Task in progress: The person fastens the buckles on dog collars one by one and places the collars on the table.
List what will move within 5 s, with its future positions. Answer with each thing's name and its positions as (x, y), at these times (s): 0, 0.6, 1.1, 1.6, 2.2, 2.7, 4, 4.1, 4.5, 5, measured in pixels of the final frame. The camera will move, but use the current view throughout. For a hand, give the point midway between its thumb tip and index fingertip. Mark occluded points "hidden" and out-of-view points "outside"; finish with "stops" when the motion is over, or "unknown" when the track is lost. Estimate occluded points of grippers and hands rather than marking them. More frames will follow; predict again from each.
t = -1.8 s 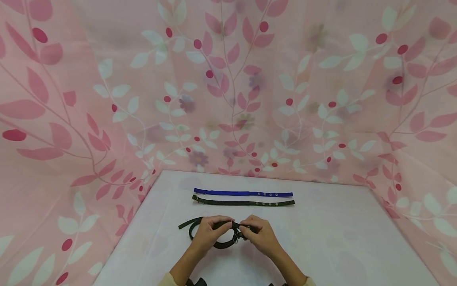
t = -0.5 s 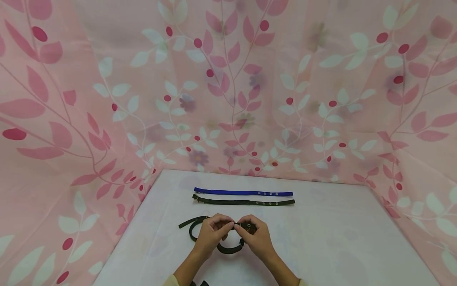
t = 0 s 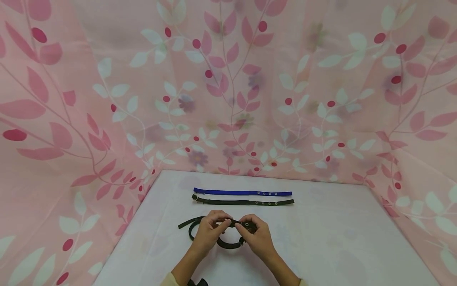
dark green dog collar: (233, 234) (237, 235) (239, 234) (244, 231) (244, 232) (236, 219) (233, 226) (234, 225) (233, 229) (237, 229)
left hand: (230, 221) (219, 215) (215, 214) (223, 223) (236, 224) (228, 212) (226, 229) (226, 230) stops
right hand: (236, 225) (240, 222) (241, 221) (245, 216) (245, 214) (239, 216) (236, 227) (236, 228) (237, 230) (239, 231)

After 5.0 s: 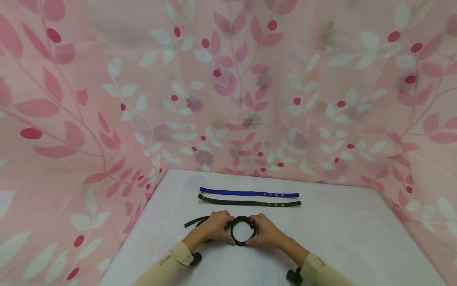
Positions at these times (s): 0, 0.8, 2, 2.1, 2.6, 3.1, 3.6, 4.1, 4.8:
left hand: (234, 233) (230, 217) (204, 199) (204, 199) (206, 203) (205, 203) (203, 208) (199, 202) (203, 202)
right hand: (245, 232) (250, 223) (274, 211) (274, 211) (274, 213) (276, 208) (281, 216) (281, 217) (285, 209)

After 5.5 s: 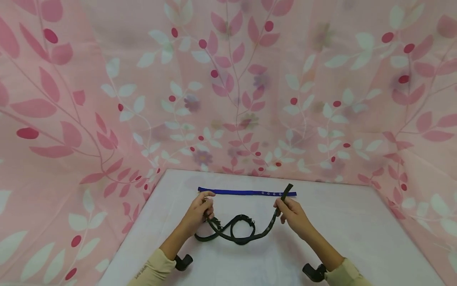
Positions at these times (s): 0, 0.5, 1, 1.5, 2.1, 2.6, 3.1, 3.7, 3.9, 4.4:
olive green dog collar with eyelets: (244, 239) (243, 246) (239, 244) (238, 243) (242, 238) (242, 236) (243, 234) (246, 232) (246, 233) (248, 227)
left hand: (212, 199) (218, 192) (225, 187) (232, 197) (239, 205) (235, 206) (235, 210) (240, 207) (241, 208) (229, 196)
right hand: (274, 206) (254, 218) (233, 233) (233, 229) (241, 223) (244, 219) (243, 219) (241, 214) (241, 216) (241, 221)

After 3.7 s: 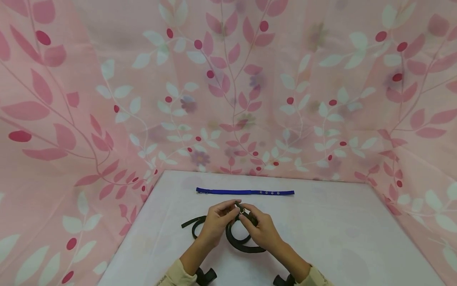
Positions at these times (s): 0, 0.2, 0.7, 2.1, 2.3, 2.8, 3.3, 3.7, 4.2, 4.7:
olive green dog collar with eyelets: (244, 232) (244, 232) (247, 227) (252, 222) (254, 222) (247, 221) (244, 225) (244, 226) (241, 230) (238, 228)
left hand: (238, 207) (239, 208) (226, 196) (204, 191) (220, 205) (243, 219) (244, 224) (243, 226) (245, 231) (240, 224)
right hand: (239, 214) (239, 216) (239, 221) (248, 220) (249, 217) (248, 215) (246, 208) (247, 211) (247, 209) (254, 201)

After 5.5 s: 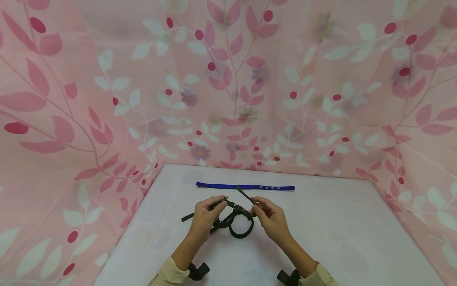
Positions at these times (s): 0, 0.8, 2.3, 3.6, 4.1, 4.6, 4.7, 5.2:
olive green dog collar with eyelets: (230, 211) (229, 212) (232, 225) (244, 219) (246, 216) (245, 217) (244, 217) (241, 225)
left hand: (226, 202) (228, 205) (232, 207) (208, 189) (230, 209) (240, 215) (241, 216) (243, 220)
right hand: (251, 204) (245, 212) (233, 216) (241, 218) (245, 212) (247, 208) (246, 208) (244, 203)

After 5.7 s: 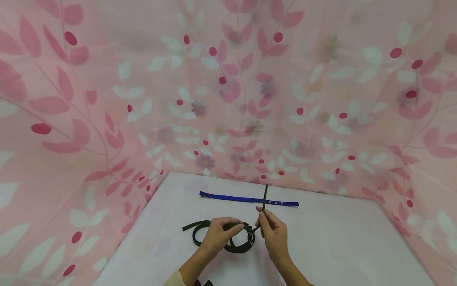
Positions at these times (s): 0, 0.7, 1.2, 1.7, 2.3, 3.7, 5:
olive green dog collar with eyelets: (241, 234) (239, 238) (234, 230) (232, 230) (235, 237) stops
left hand: (243, 227) (242, 231) (235, 223) (234, 224) (237, 231) (239, 236) (239, 234)
right hand: (256, 212) (254, 216) (254, 224) (246, 230) (244, 231) (247, 234) (243, 238)

